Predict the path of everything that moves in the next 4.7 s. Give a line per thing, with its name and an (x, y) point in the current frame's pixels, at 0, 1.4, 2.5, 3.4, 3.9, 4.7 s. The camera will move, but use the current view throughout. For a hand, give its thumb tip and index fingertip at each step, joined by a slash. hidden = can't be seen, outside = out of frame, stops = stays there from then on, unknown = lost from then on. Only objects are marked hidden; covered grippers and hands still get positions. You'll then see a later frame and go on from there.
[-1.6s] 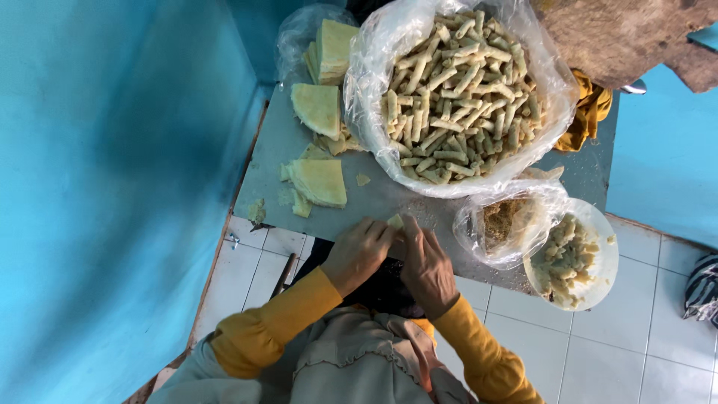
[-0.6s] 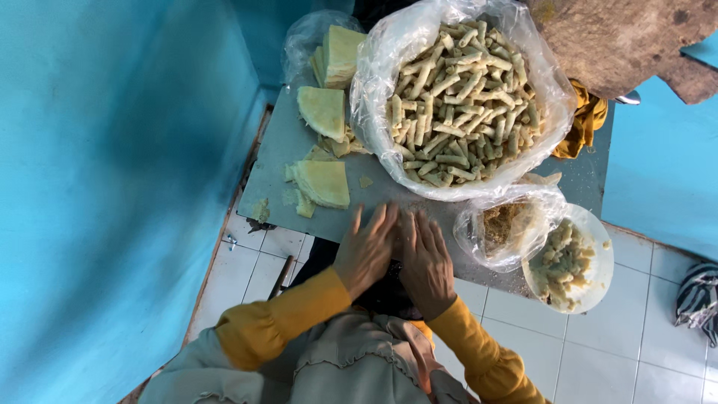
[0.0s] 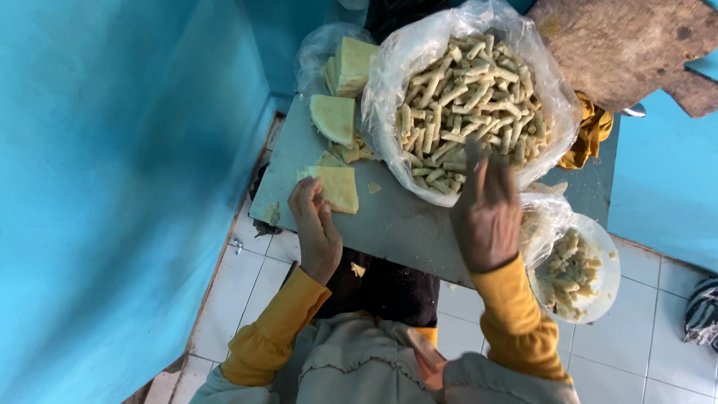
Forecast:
left hand: (323, 204)/(317, 180) (387, 270)/(392, 255) (387, 265)/(393, 255) (380, 265)/(386, 254) (378, 263)/(384, 255) (379, 258)/(377, 245)
right hand: (466, 199)/(460, 174) (431, 255)/(422, 233) (421, 252)/(409, 217) (416, 256)/(416, 240) (432, 291)/(421, 257) (497, 218)/(509, 213)

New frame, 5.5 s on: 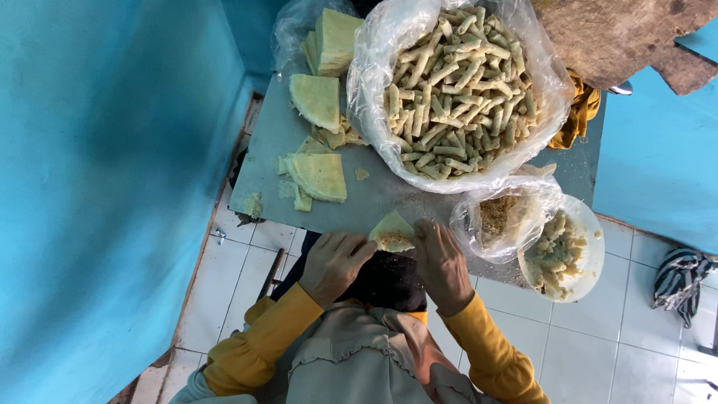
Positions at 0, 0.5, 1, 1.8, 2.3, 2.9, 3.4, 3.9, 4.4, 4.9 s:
thin pale yellow pastry wrapper: (393, 233) (395, 230) (392, 222) (389, 223) (392, 216) (390, 211) (388, 207) hidden hidden hidden
thin pale yellow pastry wrapper: hidden hidden hidden hidden hidden hidden hidden hidden (325, 177) (388, 231)
left hand: (367, 253)/(372, 245) (383, 259)/(388, 240) (379, 244)/(387, 233) (385, 225)/(383, 219) (376, 232)/(382, 225) (383, 242)/(387, 209) (318, 191)/(315, 163) (302, 186)/(294, 163) (321, 176)/(307, 153) (368, 255)/(372, 240)
right hand: (418, 238)/(419, 228) (421, 240)/(415, 218) (401, 245)/(396, 217) (398, 230)/(399, 198) (408, 227)/(403, 202) (402, 238)/(399, 207) (404, 210)/(402, 189) (329, 190)/(327, 163) (420, 189)/(421, 178) (512, 259)/(504, 236)

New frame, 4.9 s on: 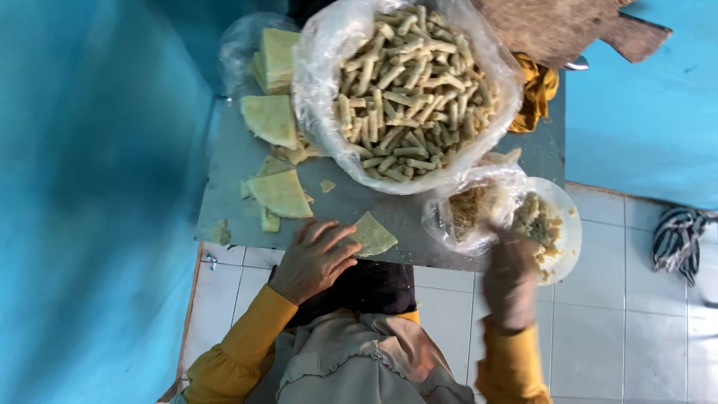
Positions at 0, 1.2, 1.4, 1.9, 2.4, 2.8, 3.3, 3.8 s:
right hand: (498, 247)/(486, 224) (508, 233)/(505, 227) (536, 234)/(521, 217) (398, 237)/(375, 208) (397, 249)/(369, 219) (400, 240)/(375, 215) (429, 251)/(404, 239) (460, 188)/(467, 178)

